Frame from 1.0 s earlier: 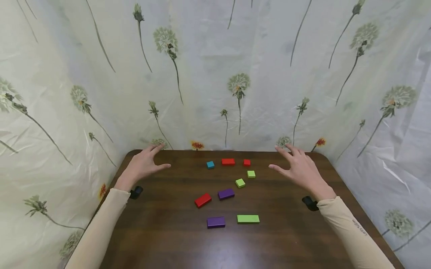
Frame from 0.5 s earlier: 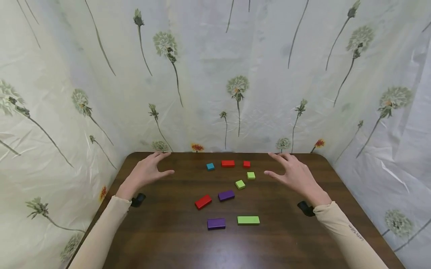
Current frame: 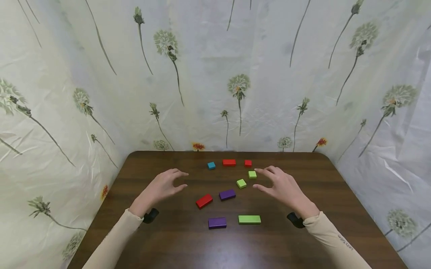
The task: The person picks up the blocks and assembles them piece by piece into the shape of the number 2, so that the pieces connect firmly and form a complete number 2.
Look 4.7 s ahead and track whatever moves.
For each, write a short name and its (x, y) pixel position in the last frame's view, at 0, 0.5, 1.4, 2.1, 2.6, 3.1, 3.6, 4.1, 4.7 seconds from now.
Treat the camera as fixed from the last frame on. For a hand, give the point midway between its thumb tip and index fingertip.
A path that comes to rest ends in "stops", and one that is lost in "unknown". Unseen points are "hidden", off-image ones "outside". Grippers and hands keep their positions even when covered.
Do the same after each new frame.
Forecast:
left hand: (197, 180) (212, 206) (226, 220) (225, 219) (221, 220) stops
right hand: (262, 178) (253, 200) (250, 213) (242, 214) (234, 218) (233, 218) (231, 217) stops

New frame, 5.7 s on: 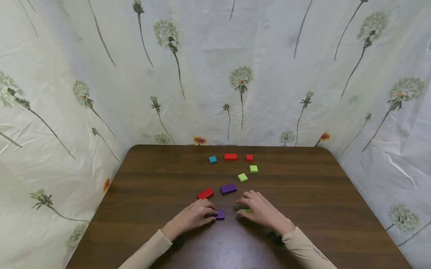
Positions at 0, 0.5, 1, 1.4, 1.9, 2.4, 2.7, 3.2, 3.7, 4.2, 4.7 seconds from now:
right hand: (244, 206) (249, 206) (255, 204) (261, 205) (261, 210) (261, 211) (260, 211) (259, 211) (256, 211) (254, 211) (252, 212)

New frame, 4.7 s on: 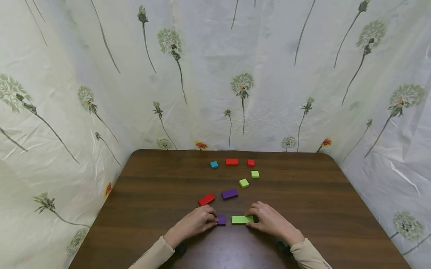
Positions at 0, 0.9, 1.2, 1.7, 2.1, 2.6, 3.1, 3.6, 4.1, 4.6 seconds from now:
right hand: (253, 218) (250, 218) (249, 218) (248, 218) (247, 218) (248, 218) (245, 216) (241, 214) (239, 211) (238, 206)

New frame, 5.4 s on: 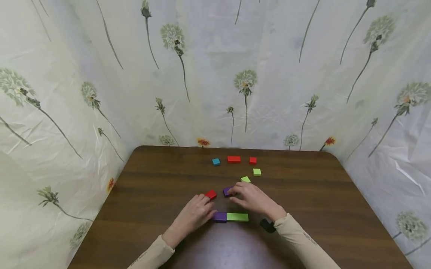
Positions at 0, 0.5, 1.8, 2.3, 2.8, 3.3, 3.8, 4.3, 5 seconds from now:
red rectangular block: (209, 196) (209, 196) (209, 196) (208, 197) (209, 197) (211, 198) (214, 200) stops
left hand: (223, 206) (210, 196) (208, 196) (210, 196) (212, 196) (214, 198) (217, 200) (218, 202) (218, 203)
right hand: (237, 195) (235, 188) (220, 187) (220, 191) (221, 192) (223, 192) (226, 194) stops

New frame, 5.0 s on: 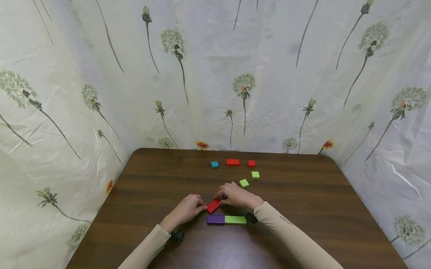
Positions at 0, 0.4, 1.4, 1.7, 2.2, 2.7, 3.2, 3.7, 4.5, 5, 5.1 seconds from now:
right hand: (225, 199) (224, 200) (226, 195) (228, 193) (232, 191) (234, 191) (237, 191) stops

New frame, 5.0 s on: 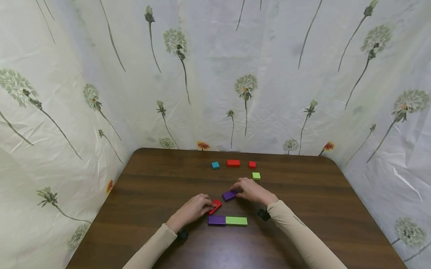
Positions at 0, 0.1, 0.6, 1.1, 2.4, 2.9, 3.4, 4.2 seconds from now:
right hand: (241, 191) (241, 191) (238, 191) (237, 191) (234, 192) (238, 188) (244, 183) (253, 179)

